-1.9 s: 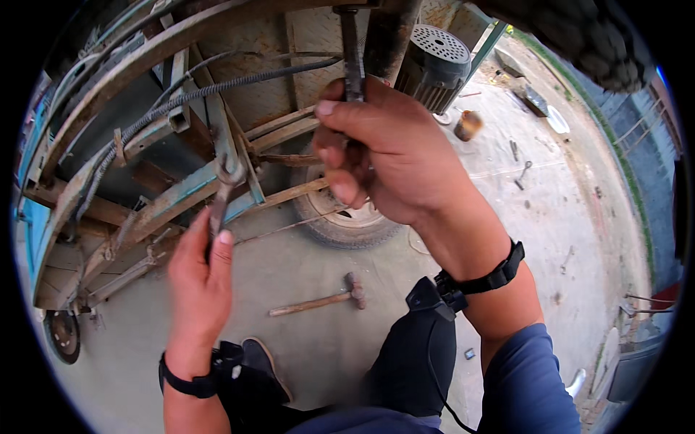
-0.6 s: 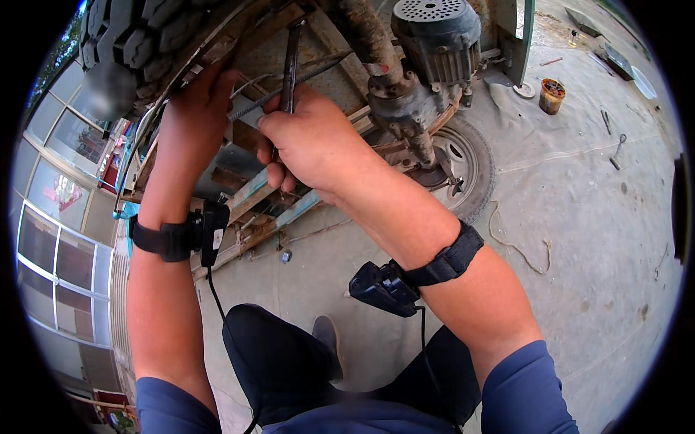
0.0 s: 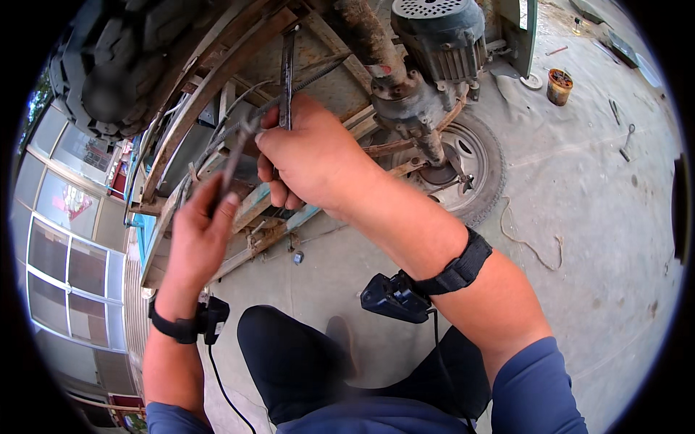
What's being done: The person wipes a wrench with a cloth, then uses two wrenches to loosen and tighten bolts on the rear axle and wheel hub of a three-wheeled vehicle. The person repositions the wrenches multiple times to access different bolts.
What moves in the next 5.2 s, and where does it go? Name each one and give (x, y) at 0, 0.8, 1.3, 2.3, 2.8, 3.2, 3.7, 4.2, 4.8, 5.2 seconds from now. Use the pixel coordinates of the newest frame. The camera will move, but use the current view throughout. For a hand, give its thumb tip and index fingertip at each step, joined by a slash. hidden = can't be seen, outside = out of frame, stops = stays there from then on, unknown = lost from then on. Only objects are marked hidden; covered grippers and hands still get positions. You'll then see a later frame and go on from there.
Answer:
dark open-end wrench: (232, 165) (222, 56) (223, 74) (261, 101) (267, 109) (250, 155) (265, 92) (270, 77) (269, 61) (292, 54)
shiny ring-end wrench: (286, 98) (287, 94) (290, 92) (340, 115) (356, 106) (368, 100) (383, 93) hidden hidden hidden
left hand: (233, 193)/(223, 167) (210, 83)/(206, 62) (218, 103)/(215, 89) (246, 139)/(263, 127) (233, 174)/(258, 150) (229, 177)/(263, 149) (230, 145)/(260, 118) (234, 127)/(265, 105) (239, 100)/(259, 78) (253, 123)/(286, 92)
right hand: (263, 135)/(267, 129) (268, 136)/(271, 134) (268, 136)/(273, 133) (328, 131)/(344, 117) (367, 137)/(379, 130) (397, 120)/(404, 152) (382, 101)/(372, 151) (374, 111)/(349, 134) (392, 144)/(363, 174) (401, 156)/(371, 189)

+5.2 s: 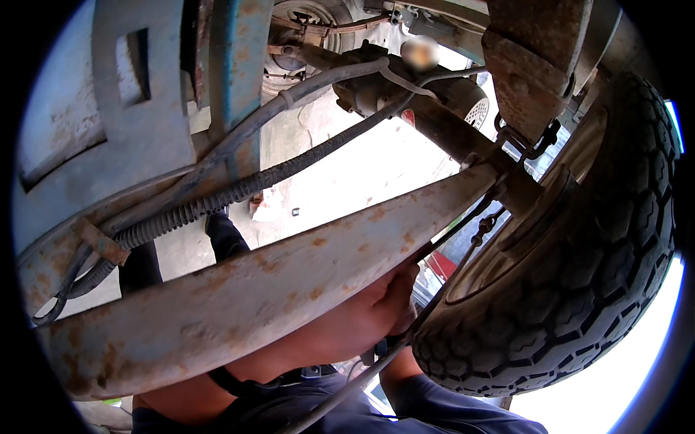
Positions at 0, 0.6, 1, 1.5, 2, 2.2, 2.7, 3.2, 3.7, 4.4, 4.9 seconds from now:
dark open-end wrench: (452, 232) (462, 226) (461, 227) (454, 234) (454, 232) (450, 233) hidden hidden hidden (451, 274) (479, 265)
shiny ring-end wrench: hidden hidden hidden hidden hidden hidden hidden hidden hidden (412, 246) (431, 239)
left hand: (398, 285)/(418, 251) (415, 284)/(429, 243) (418, 280)/(437, 242) (419, 288)/(423, 264) (413, 281)/(410, 276) (412, 280)/(412, 275) (426, 276)/(412, 260) (410, 256)/(396, 237) (329, 245)/(311, 204) (418, 313)/(396, 292) (418, 312)/(386, 295)
right hand: (392, 252)/(378, 267) (392, 257)/(378, 272) (389, 259)/(375, 273) (391, 258)/(377, 273) (391, 258)/(377, 272) (391, 256)/(377, 270) (390, 237)/(375, 250) (384, 212)/(365, 228) (404, 223)/(379, 242) (402, 265)/(376, 283) (410, 257)/(382, 280)

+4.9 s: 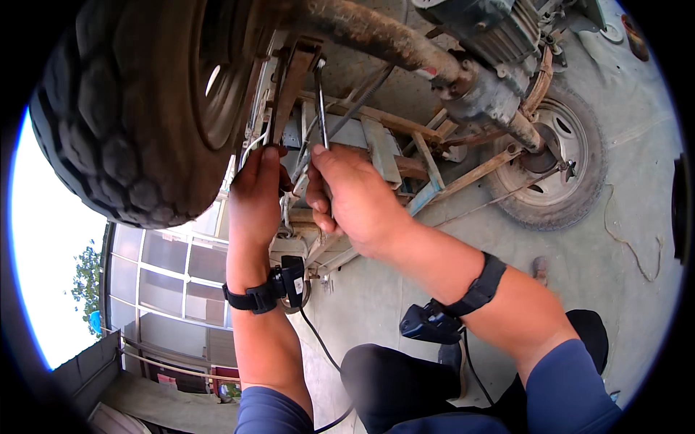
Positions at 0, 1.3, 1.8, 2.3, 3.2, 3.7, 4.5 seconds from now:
dark open-end wrench: (274, 112) (264, 128) (268, 124) (276, 116) stops
shiny ring-end wrench: (323, 117) (315, 117) (320, 113) (346, 101) (426, 116) (431, 117) (416, 123)
left hand: (270, 151)/(285, 155) (261, 154)/(274, 178) (270, 149)/(278, 172) (272, 147)/(278, 166) (273, 145)/(280, 168) (273, 143)/(281, 167) (274, 143)/(280, 162)
right hand: (319, 145)/(313, 179) (319, 144)/(311, 177) (328, 141)/(319, 177) (353, 124)/(350, 159) (460, 149)/(457, 138) (463, 146)/(446, 121) (474, 172)/(428, 127)

